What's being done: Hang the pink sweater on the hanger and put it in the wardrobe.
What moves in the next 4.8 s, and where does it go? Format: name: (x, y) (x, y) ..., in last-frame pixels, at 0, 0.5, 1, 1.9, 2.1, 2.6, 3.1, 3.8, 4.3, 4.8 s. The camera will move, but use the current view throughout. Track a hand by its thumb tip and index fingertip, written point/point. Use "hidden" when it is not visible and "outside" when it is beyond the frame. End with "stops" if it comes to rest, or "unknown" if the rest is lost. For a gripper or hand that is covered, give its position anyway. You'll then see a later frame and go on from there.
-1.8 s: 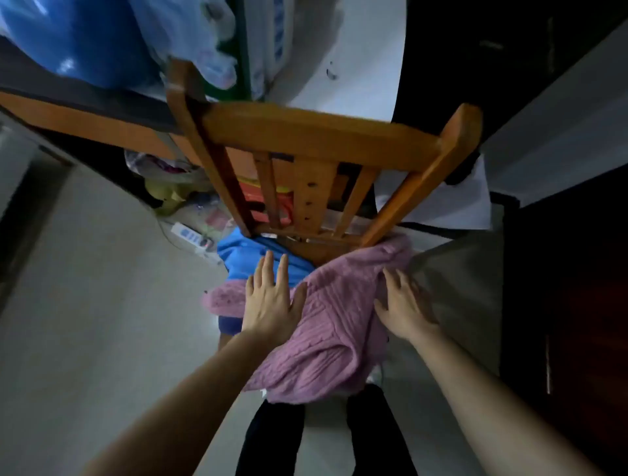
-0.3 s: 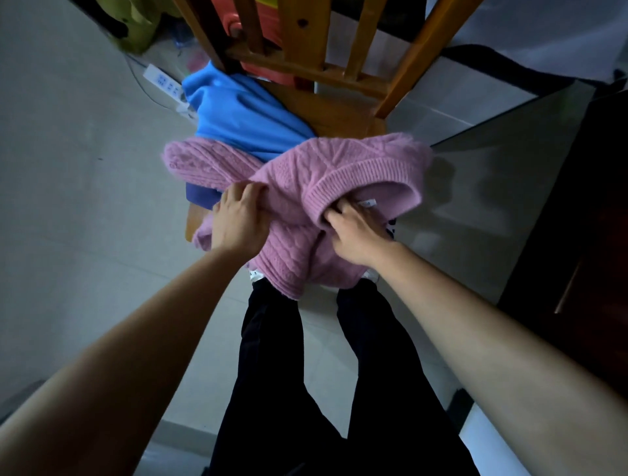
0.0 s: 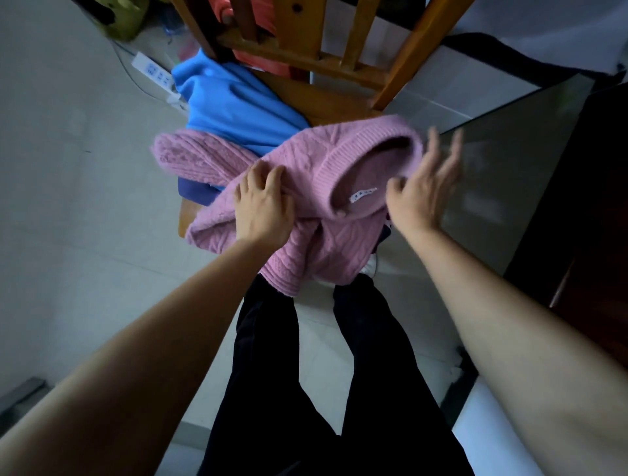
pink knit sweater: (309, 196) (314, 209) (279, 295) hidden hidden hidden hidden hidden hidden hidden
left hand: (285, 197)/(277, 171) (299, 194)/(288, 179) (111, 307)/(104, 279) unknown
right hand: (401, 178)/(433, 134) (402, 183)/(403, 182) (307, 155)/(286, 134) unknown

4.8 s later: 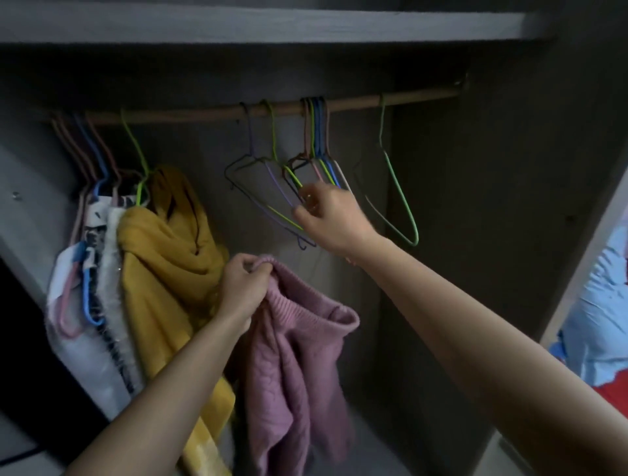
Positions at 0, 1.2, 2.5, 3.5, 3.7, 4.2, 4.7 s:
pink knit sweater: (294, 363) (297, 409) (336, 452) (322, 413) (318, 407) (324, 424) (371, 439)
purple wire hanger: (270, 191) (343, 313) (353, 344) (334, 303) (315, 268) (300, 299) (369, 329)
left hand: (265, 266)/(265, 263) (271, 303)/(269, 301) (322, 311)/(315, 307) (312, 250)/(297, 284) (277, 248)/(286, 255) (280, 272)/(262, 280) (346, 301)/(322, 321)
right hand: (296, 207)/(302, 195) (352, 295)/(355, 313) (353, 321)/(343, 338) (377, 376)/(359, 388) (388, 368)/(376, 381) (415, 391)/(423, 383) (392, 344)/(408, 353)

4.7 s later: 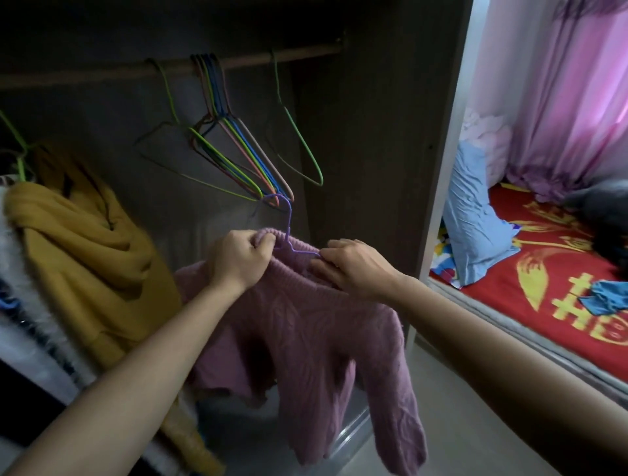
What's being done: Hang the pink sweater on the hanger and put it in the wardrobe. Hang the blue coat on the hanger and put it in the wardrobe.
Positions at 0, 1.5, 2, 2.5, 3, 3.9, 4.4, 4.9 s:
pink knit sweater: (309, 339) (276, 281) (217, 251) (208, 267) (221, 315) stops
purple wire hanger: (292, 255) (203, 151) (100, 100) (120, 141) stops
left hand: (268, 234)/(251, 257) (187, 160)/(176, 155) (64, 124)/(16, 61) (61, 110)/(45, 86) (157, 183)/(159, 178) outside unknown
right hand: (311, 260)/(326, 267) (225, 153)/(239, 175) (117, 102)/(143, 122) (149, 156)/(164, 151) (225, 165)/(228, 153) outside unknown

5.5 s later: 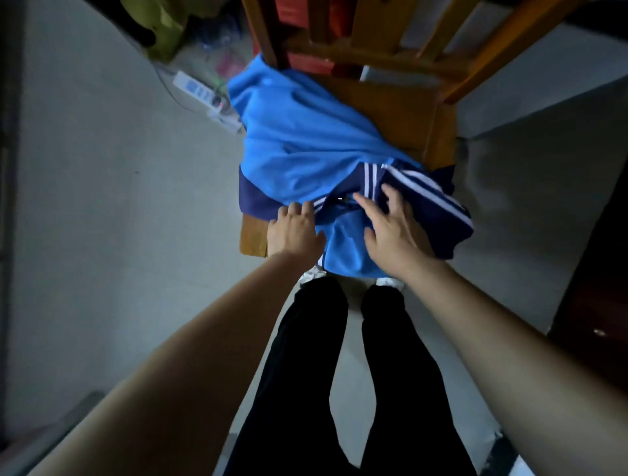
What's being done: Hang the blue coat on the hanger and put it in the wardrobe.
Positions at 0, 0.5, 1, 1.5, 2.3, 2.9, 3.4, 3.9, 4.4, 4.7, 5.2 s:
blue jacket with striped trim: (329, 177) (327, 188) (311, 193) outside outside outside outside outside outside outside outside
left hand: (320, 230)/(307, 210) (290, 214)/(278, 226) outside unknown
right hand: (368, 228)/(359, 192) (362, 214)/(382, 212) outside unknown

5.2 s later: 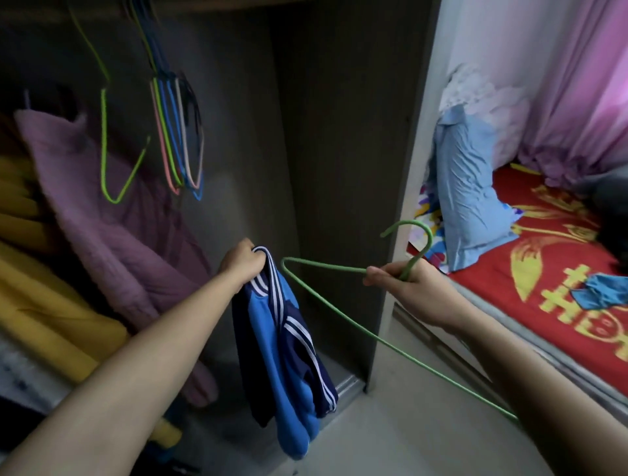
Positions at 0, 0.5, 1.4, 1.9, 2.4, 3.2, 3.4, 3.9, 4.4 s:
blue jacket with striped trim: (283, 348) (299, 314) (291, 312) (276, 312) (305, 303) (308, 265) (314, 280) (307, 296) (296, 293)
light green wire hanger: (388, 304) (360, 317) (370, 284) (358, 278) (348, 256) (365, 245) (367, 258) (359, 229) (370, 218)
left hand: (258, 254)/(257, 259) (299, 240)/(318, 228) (251, 206)/(267, 194) (261, 206)/(270, 200) (279, 215)/(277, 219) (309, 182)/(312, 180) (306, 183)/(310, 182) (314, 168)/(300, 162) (331, 186)/(297, 191)
right hand: (370, 266)/(365, 281) (333, 286)/(330, 300) (363, 248)/(350, 260) (348, 230)/(336, 247) (350, 206)/(337, 228) (369, 201)/(362, 227) (367, 214)/(361, 238) (357, 169)/(347, 201) (392, 222)/(414, 208)

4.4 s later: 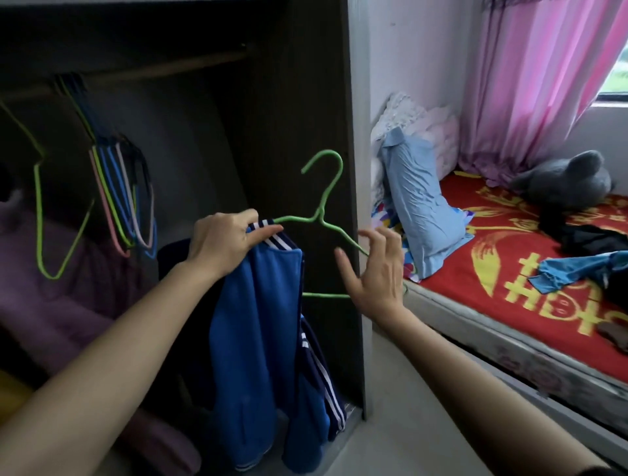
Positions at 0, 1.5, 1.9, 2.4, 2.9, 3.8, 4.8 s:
blue jacket with striped trim: (260, 339) (302, 329) (313, 320) (319, 316) (320, 307) (315, 289) (318, 288)
light green wire hanger: (322, 250) (272, 219) (301, 238) (317, 209) (328, 192) (296, 153) (319, 125)
left hand: (278, 227)/(246, 237) (224, 211)/(205, 228) (257, 230)/(232, 243) (283, 213)/(279, 226) (295, 209)/(290, 215) (274, 181)/(269, 187) (232, 146)/(243, 145)
right hand: (341, 251)/(360, 234) (371, 233)/(379, 245) (374, 188)/(380, 199) (340, 264)/(357, 249) (340, 212)/(349, 230) (338, 155)/(346, 152) (377, 144)/(393, 152)

